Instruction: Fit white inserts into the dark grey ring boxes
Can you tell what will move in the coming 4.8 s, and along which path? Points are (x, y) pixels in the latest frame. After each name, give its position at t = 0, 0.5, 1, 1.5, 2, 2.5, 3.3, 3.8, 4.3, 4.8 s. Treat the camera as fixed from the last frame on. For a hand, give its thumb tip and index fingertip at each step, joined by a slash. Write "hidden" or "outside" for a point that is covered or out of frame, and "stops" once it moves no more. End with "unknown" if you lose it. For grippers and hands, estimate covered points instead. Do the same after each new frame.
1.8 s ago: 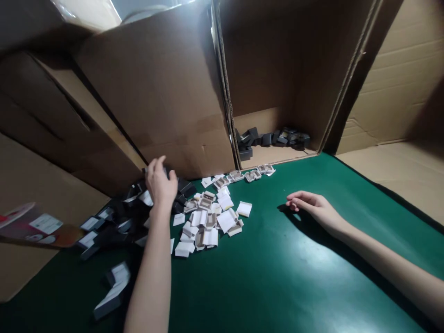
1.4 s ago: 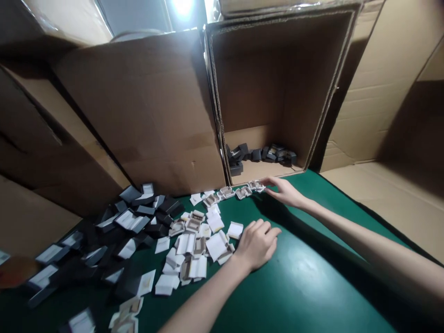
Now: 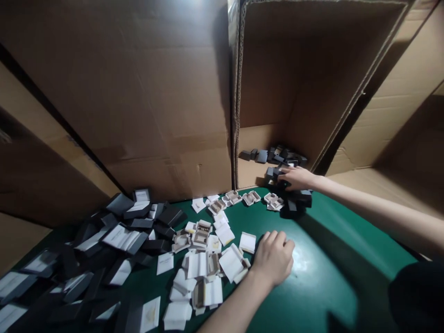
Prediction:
dark grey ring box: hidden hidden (258, 195) (284, 232) (323, 239) (312, 236) (319, 260) (335, 263) stops
white ring insert: hidden hidden hidden hidden hidden hidden (282, 237) (294, 240) (298, 244) (279, 234)
white ring insert: hidden hidden hidden hidden hidden hidden (291, 239) (299, 235) (305, 243) (302, 228)
dark grey ring box: (300, 198) (341, 190) stops
dark grey ring box: hidden (299, 210) (322, 206) stops
dark grey ring box: (277, 177) (286, 182) stops
dark grey ring box: (290, 196) (326, 190) stops
left hand: (288, 253)/(290, 251) (290, 254)/(291, 251) (291, 255)/(290, 252) (294, 257)/(295, 255) (266, 228)/(265, 228) (270, 231)/(270, 216) (282, 233)/(274, 229) (303, 244)/(285, 230) (311, 256)/(291, 236) (290, 244)/(285, 230)
right hand: (288, 189)/(280, 183) (275, 201)/(269, 197) (266, 188)/(260, 177) (285, 216)/(286, 205) (300, 210)/(296, 202) (296, 220)/(291, 217) (301, 243)/(300, 243) (307, 245)/(299, 234) (309, 251)/(300, 236) (308, 235)/(292, 224)

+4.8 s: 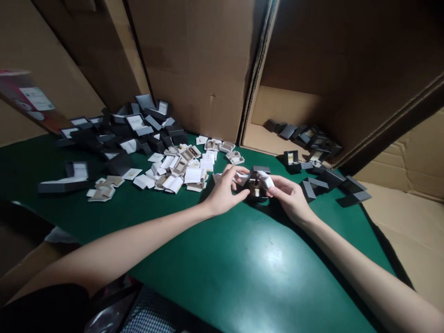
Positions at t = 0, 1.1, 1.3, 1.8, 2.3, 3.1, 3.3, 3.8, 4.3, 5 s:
white ring insert: (241, 177) (241, 179) (241, 178) (239, 177) (240, 177) (259, 183) (257, 183) (255, 189) (256, 188) (262, 188)
white ring insert: (266, 182) (268, 182) (266, 184) (280, 171) (271, 178) (275, 182) stops
left hand: (248, 191)/(249, 176) (252, 193)/(253, 182) (253, 196)/(253, 176) (234, 185)/(246, 173) (233, 183)/(237, 180) (251, 194)/(256, 194) (250, 192)/(256, 190) (253, 195)/(252, 193) (253, 196)/(255, 197) (254, 207)/(262, 172)
right hand: (268, 188)/(262, 179) (266, 190)/(268, 178) (265, 192)/(263, 179) (282, 178)/(286, 167) (279, 184)/(273, 182) (273, 198)/(261, 194) (277, 195)/(264, 196) (273, 195)/(262, 198) (275, 194)/(265, 195) (277, 190)/(269, 192)

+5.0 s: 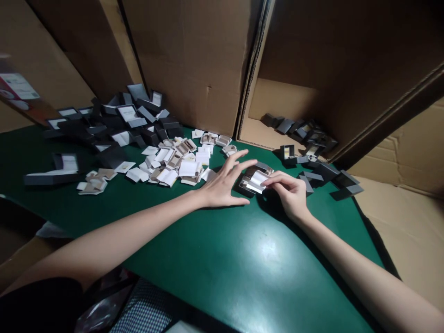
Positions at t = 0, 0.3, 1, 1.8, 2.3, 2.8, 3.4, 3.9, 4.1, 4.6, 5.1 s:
dark grey ring box: (254, 180) (252, 178) (253, 179) (254, 179) (254, 179) (252, 179) (247, 173) (247, 174) (247, 173) (246, 174) (243, 177)
white ring insert: (257, 181) (253, 180) (251, 181) (251, 181) (251, 181) (250, 180) (245, 174) (246, 174) (246, 174) (246, 176) (246, 178)
white ring insert: (269, 174) (269, 174) (269, 174) (269, 174) (269, 174) (269, 174) (260, 175) (261, 175) (261, 175) (260, 175) (267, 190)
left hand: (249, 200)/(257, 165) (245, 193)/(255, 158) (250, 196)/(254, 160) (251, 196)/(256, 162) (251, 196)/(255, 160) (251, 195)/(253, 160) (248, 189)/(248, 156) stops
right hand: (271, 183)/(264, 186) (271, 185)/(259, 185) (264, 189)/(253, 182) (262, 192)/(249, 186) (266, 195)/(247, 187) (271, 183)/(265, 170) (268, 184)/(262, 174) (267, 184)/(262, 174) (267, 184)/(262, 174) (261, 185)/(261, 177) (275, 174)/(277, 170)

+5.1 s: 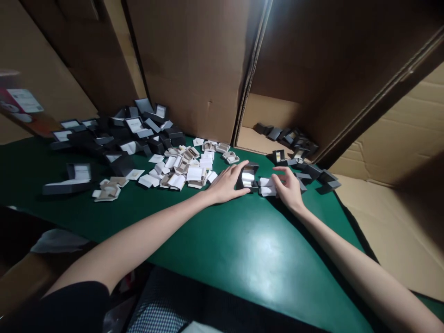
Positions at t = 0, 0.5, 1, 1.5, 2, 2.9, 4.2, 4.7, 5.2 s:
dark grey ring box: (248, 177) (249, 178) (249, 178) (250, 179) (257, 182) (256, 183) (262, 182) stops
white ring insert: (267, 187) (262, 184) (265, 185) (263, 186) (260, 188) (253, 188) hidden (250, 188) (249, 188)
left hand: (250, 190)/(250, 162) (249, 191)/(250, 163) (250, 192)/(250, 162) (249, 193)/(251, 164) (252, 198)/(258, 168) (248, 196)/(258, 168) (248, 192)/(251, 193) stops
right hand: (272, 174)/(272, 171) (271, 190)/(266, 186) (266, 190)/(263, 186) (263, 191)/(264, 185) (263, 195)/(262, 187) (265, 192)/(254, 188) (260, 193)/(257, 192) (260, 192)/(260, 192) (260, 192)/(262, 194)

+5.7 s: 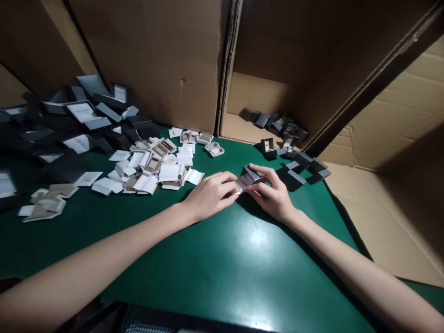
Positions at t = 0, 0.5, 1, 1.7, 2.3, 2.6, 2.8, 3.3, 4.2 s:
white ring insert: (238, 189) (237, 188) (237, 189) (242, 195) (246, 195) (245, 192) (245, 191) (248, 194) (250, 188)
left hand: (237, 193)/(237, 195) (236, 192)/(238, 195) (237, 193)/(239, 195) (245, 206)/(247, 200) (238, 199)/(245, 188) (237, 199)/(243, 193) (238, 198)/(244, 191) (241, 199)/(243, 191) (239, 197)/(247, 190)
right hand: (251, 191)/(248, 192) (249, 191)/(247, 188) (249, 191)/(247, 190) (251, 189)/(248, 185) (249, 189)/(249, 185) (249, 191)/(251, 186) (250, 190)/(251, 186) (254, 185)/(250, 186) (257, 186)/(250, 182)

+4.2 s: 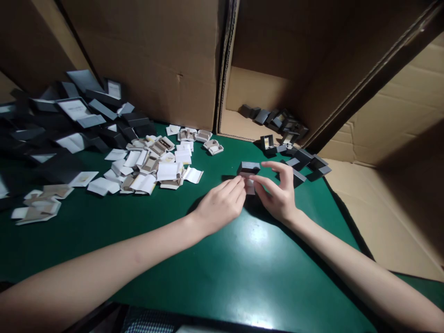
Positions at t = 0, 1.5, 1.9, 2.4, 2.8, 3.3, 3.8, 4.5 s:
dark grey ring box: (248, 177) (242, 166) stops
white ring insert: (250, 186) (242, 175) (240, 173) (240, 174) (240, 175) (239, 174) stops
flat white insert: (194, 175) (194, 175) (194, 175) (194, 175) (200, 179) (206, 185) (199, 174) (199, 174)
left hand: (239, 195)/(246, 188) (234, 193)/(247, 179) (236, 198)/(241, 182) (229, 191)/(239, 180) (194, 174)/(201, 166) (207, 174)/(215, 174) (192, 161)/(192, 144) (188, 153)/(192, 154)
right hand: (257, 184)/(249, 180) (262, 176)/(256, 170) (259, 183)/(248, 177) (252, 187)/(241, 174) (252, 187)/(242, 179) (258, 188)/(246, 188) (259, 187)/(247, 188) (253, 192)/(241, 186)

